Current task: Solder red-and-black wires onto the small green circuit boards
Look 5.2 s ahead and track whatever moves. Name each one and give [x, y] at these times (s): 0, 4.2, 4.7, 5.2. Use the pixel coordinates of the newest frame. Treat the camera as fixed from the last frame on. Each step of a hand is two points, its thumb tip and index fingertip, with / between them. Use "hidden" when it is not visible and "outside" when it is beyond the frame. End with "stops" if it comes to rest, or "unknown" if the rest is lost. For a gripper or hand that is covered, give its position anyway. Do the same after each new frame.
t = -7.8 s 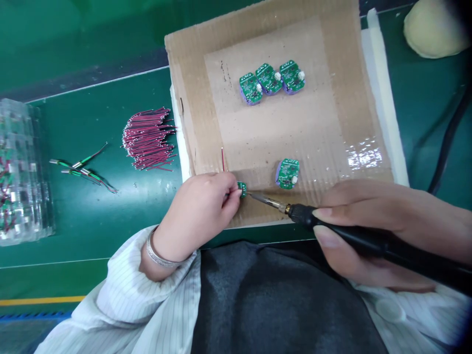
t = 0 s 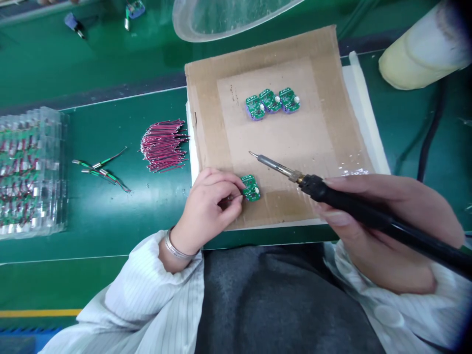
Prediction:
black soldering iron: [347, 204] [346, 217] [273, 196] [264, 197]
small green circuit board: [250, 188] [250, 188] [250, 192] [244, 199]
red-and-black wire: [230, 197] [231, 199] [229, 199] [222, 188]
left hand: [240, 195]/[241, 203] [240, 195]/[241, 203] [217, 204]/[214, 191] [181, 228]/[173, 203]
right hand: [318, 204]/[323, 182] [322, 218]/[316, 214] [263, 198]/[248, 196] [259, 197]/[244, 197]

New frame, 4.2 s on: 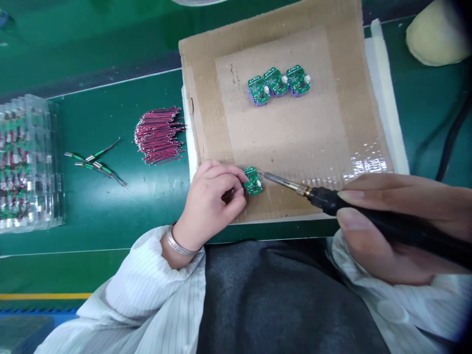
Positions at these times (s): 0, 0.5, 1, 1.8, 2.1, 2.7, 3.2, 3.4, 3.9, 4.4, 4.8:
black soldering iron: [361, 213] [277, 189] [267, 190] [270, 176] [274, 178] [339, 161] [332, 160] [331, 161] [314, 166] [323, 162] [319, 168]
small green circuit board: [252, 181] [252, 185] [245, 191] [241, 178] [240, 179] [255, 168] stops
red-and-black wire: [232, 193] [229, 192] [222, 180] [232, 157] [232, 156] [230, 144] stops
small green connector with leads: [100, 153] [100, 153] [100, 153] [98, 143] [128, 146] [265, 163] [262, 167] [258, 167] [249, 173] [255, 173] [254, 174]
left hand: [241, 188]/[242, 197] [217, 198]/[213, 185] [180, 222]/[171, 196] [100, 148]/[106, 153] [139, 157]/[151, 156] [259, 181]/[250, 185] [259, 173]/[257, 183] [248, 173]/[247, 183] [243, 178]/[239, 191] [249, 183]/[248, 186] [245, 182]/[247, 186]
right hand: [333, 215]/[325, 209] [266, 192]/[250, 189] [262, 190]/[246, 191] [252, 188]/[245, 180] [251, 189]/[245, 178] [272, 175]/[287, 152] [265, 170]/[284, 152] [270, 170]/[283, 152] [259, 174]/[269, 168] [264, 174]/[283, 164] [264, 177]/[272, 173]

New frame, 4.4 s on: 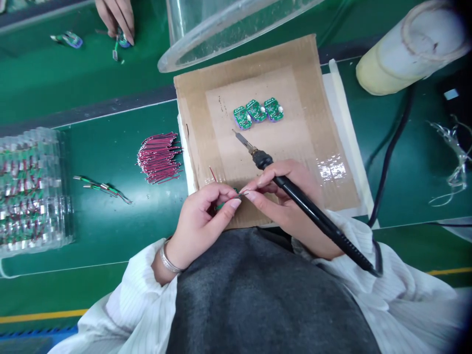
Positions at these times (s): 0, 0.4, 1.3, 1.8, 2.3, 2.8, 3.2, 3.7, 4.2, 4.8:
black soldering iron: [288, 186] [286, 190] [263, 206] [300, 197] [325, 224] [313, 223] [311, 222] [309, 225] [317, 223] [314, 223]
small green circuit board: [241, 189] [241, 189] [231, 198] stops
small green connector with leads: [240, 195] [240, 195] [223, 198] hidden hidden hidden hidden hidden hidden hidden
left hand: [236, 201]/[236, 203] [233, 200]/[235, 203] [223, 202]/[225, 207] [228, 201]/[228, 206] stops
right hand: [247, 194]/[260, 187] [247, 196]/[252, 194] [245, 201]/[237, 194] [273, 194]/[267, 180] [296, 220]/[296, 214] [280, 216]/[280, 214] [278, 215]/[278, 215] [280, 218]/[278, 217] [289, 216]/[285, 215] [287, 214]/[283, 213]

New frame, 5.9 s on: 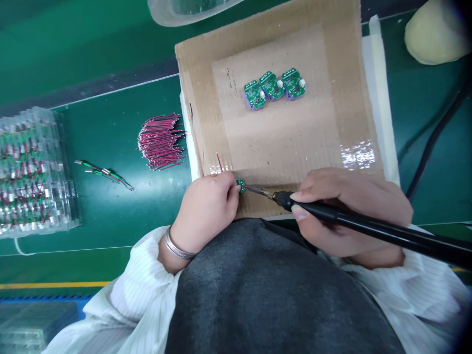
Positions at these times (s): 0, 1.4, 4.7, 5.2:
black soldering iron: [336, 215] [335, 215] [384, 169] [353, 181]
small green circuit board: [240, 186] [241, 185] outside outside
small green circuit board: [254, 94] [254, 94] [248, 182] [249, 180]
red-and-black wire: [220, 163] [219, 163] hidden outside
left hand: [236, 188]/[233, 197] [236, 188]/[233, 199] [237, 186]/[229, 165] [168, 171]/[169, 173]
right hand: [300, 204]/[301, 204] [297, 205]/[297, 203] [375, 147]/[373, 157] unknown

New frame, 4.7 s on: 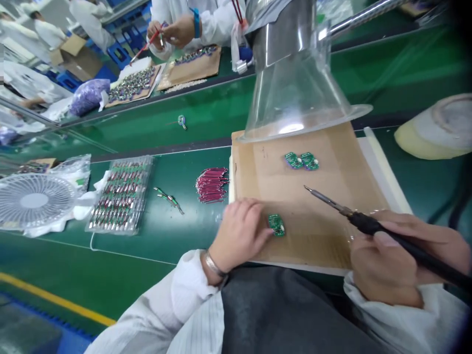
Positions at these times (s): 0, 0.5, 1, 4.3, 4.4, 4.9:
black soldering iron: [387, 234] [360, 238] [334, 242] [344, 272] [342, 270] [337, 268]
left hand: [266, 226]/[261, 208] [212, 204]/[212, 206] [251, 229]/[253, 236] [262, 230]/[264, 236] stops

